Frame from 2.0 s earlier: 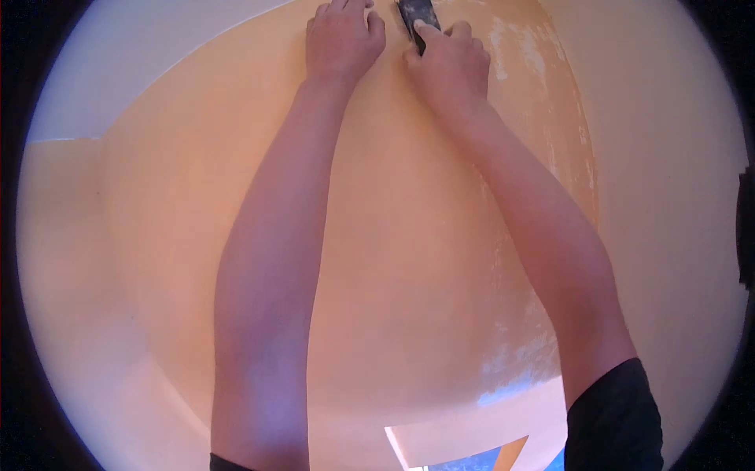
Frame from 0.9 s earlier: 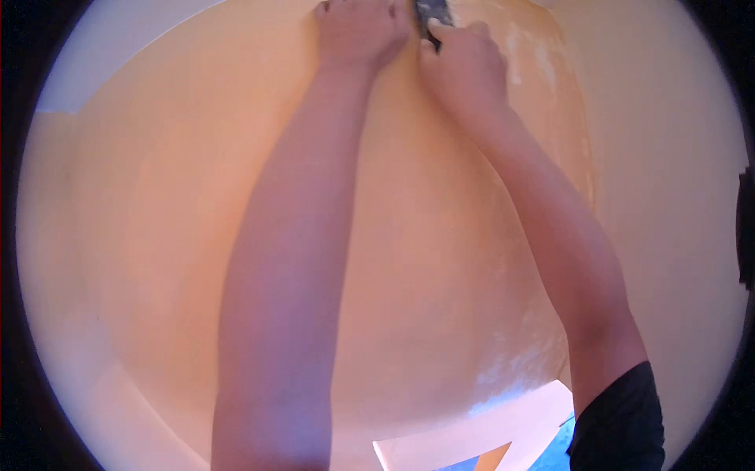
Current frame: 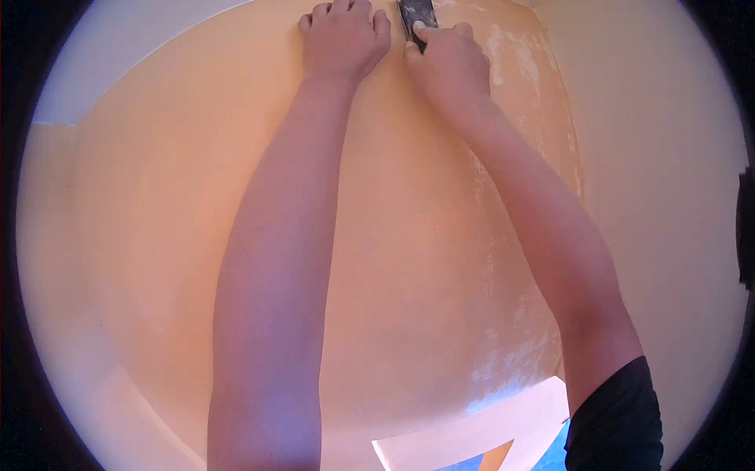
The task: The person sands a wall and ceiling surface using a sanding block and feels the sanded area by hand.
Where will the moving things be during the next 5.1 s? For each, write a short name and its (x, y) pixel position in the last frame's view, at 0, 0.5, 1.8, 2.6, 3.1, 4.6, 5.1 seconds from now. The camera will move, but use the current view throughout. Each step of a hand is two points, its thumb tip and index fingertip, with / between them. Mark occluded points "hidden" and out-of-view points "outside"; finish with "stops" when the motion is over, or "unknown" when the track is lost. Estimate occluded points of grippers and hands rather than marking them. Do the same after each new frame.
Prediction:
black sanding block: (419, 18) hidden outside outside outside (489, 420) (479, 438)
left hand: (377, 16)/(365, 10) outside outside outside outside (333, 9)/(325, 2) (326, 5)/outside
right hand: (414, 38)/(421, 27) (367, 0)/(381, 0) (347, 2)/outside outside (377, 3)/outside (490, 439)/(507, 409) (483, 458)/(485, 435)

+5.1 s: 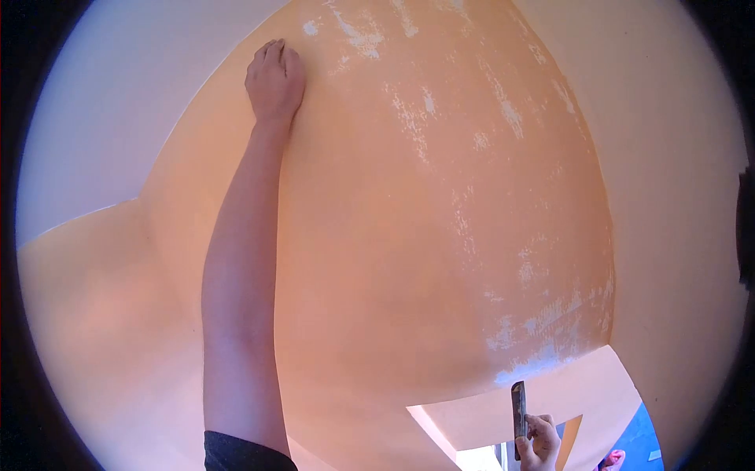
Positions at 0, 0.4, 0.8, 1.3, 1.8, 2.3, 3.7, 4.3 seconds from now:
black sanding block: (520, 419) (511, 404) (352, 84) (303, 29) (306, 28) (309, 27) (332, 29) (333, 20)
right hand: (518, 440)/(528, 416) (516, 428)/(518, 415) (363, 117)/(362, 86) (307, 49)/(314, 29) (298, 38)/(306, 17) (317, 42)/(317, 18) (329, 44)/(337, 24) (336, 38)/(343, 19)

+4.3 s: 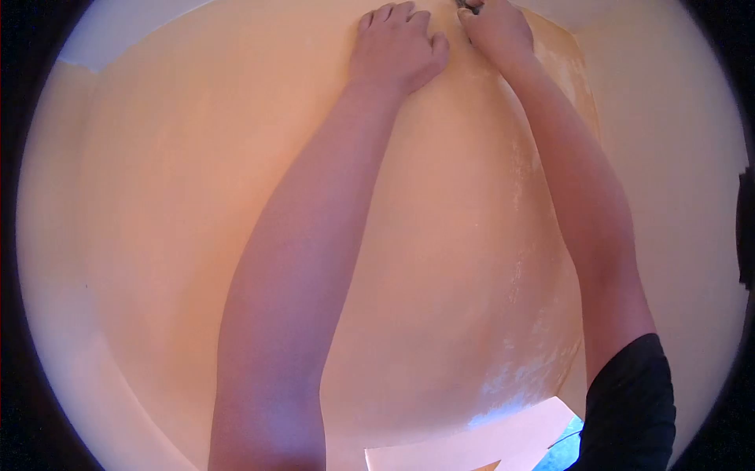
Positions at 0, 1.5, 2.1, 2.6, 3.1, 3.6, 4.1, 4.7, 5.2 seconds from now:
black sanding block: (467, 5) (451, 11) outside (454, 8) outside (443, 8) (449, 6) (455, 16) outside
left hand: (433, 35)/(418, 11) (410, 20)/outside (409, 16)/outside (405, 7)/outside (404, 5)/outside (409, 10)/outside (406, 5)/outside (408, 9)/outside outside
right hand: (461, 20)/(471, 11) (448, 20)/(454, 6) (449, 1)/outside (454, 13)/(462, 7) (444, 3)/outside (445, 8)/(454, 4) (440, 8)/(448, 11) (447, 16)/(459, 15) (430, 1)/outside

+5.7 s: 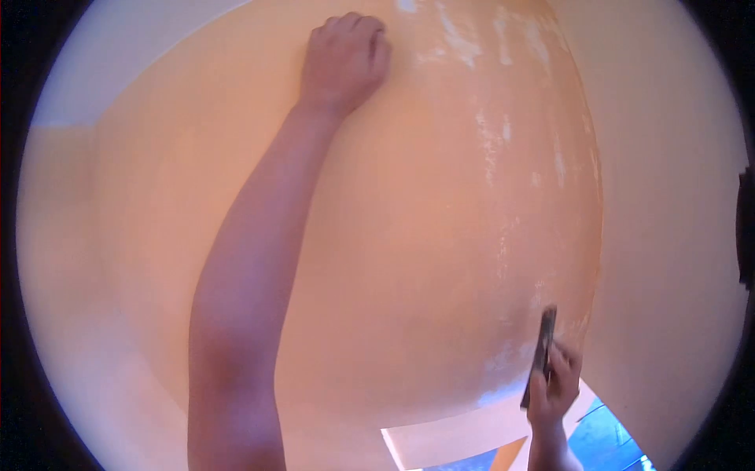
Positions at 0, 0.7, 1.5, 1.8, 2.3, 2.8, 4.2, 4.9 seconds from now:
black sanding block: (540, 356) (491, 459) (492, 461) (506, 455) (544, 350) (480, 118) (491, 158) (483, 163)
left hand: (382, 35)/(381, 31) (437, 30)/(428, 11) (468, 216)/(488, 166) (480, 278)/(509, 229) (430, 113)/(454, 87) (395, 95)/(398, 74) (378, 101)/(396, 79) (381, 98)/(394, 80)
right hand: (533, 374)/(545, 346) (495, 470)/(496, 455) (500, 469)/(499, 455) (509, 463)/(512, 448) (539, 383)/(554, 354) (476, 164)/(482, 133) (479, 178)/(487, 145) (473, 175)/(478, 151)

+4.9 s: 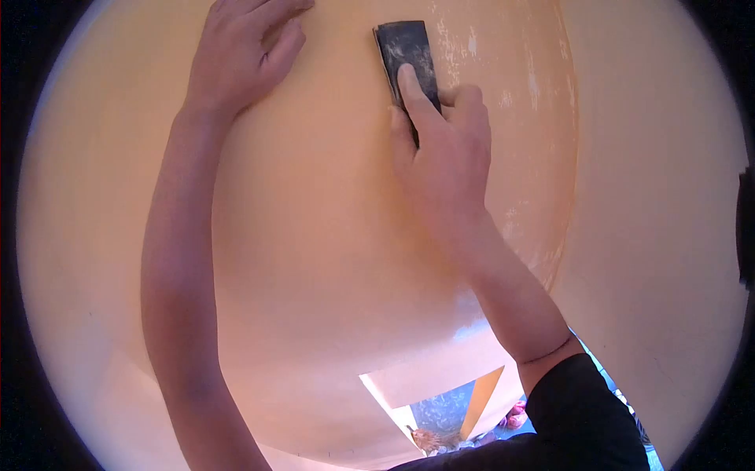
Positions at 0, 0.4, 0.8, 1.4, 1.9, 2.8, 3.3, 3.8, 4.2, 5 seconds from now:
black sanding block: (409, 75) (390, 39) outside outside outside (392, 47) (445, 191) (473, 304) (482, 355) (461, 385)
left hand: (285, 21)/(302, 0) (281, 28)/(297, 3) (280, 25)/outside (275, 33)/(278, 10) (272, 29)/(275, 5) (266, 33)/outside (267, 35)/outside unknown
right hand: (398, 89)/(403, 63) (380, 59)/(382, 26) (371, 14)/outside (354, 21)/outside outside (375, 56)/(382, 24) (352, 13)/outside unknown

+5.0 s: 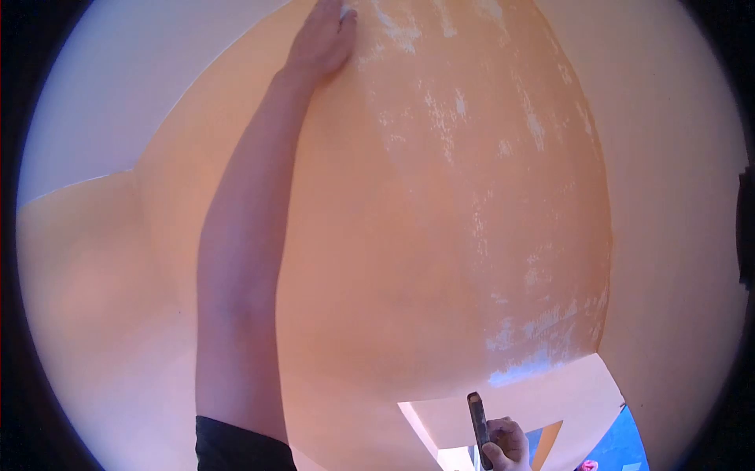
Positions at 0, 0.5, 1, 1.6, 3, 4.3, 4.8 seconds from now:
black sanding block: (480, 430) (534, 280) (488, 184) (491, 187) (453, 258) (429, 222) (408, 164)
left hand: (346, 15)/outside (349, 1)/outside (398, 49)/(375, 32) (435, 173)/(415, 128) (347, 113)/(351, 96) (341, 119)/(336, 102) (337, 122)/(334, 104)
right hand: (485, 445)/(489, 424) (525, 321)/(547, 289) (491, 218)/(500, 185) (496, 226)/(501, 189) (444, 291)/(450, 259) (425, 239)/(423, 210) (415, 215)/(410, 183)

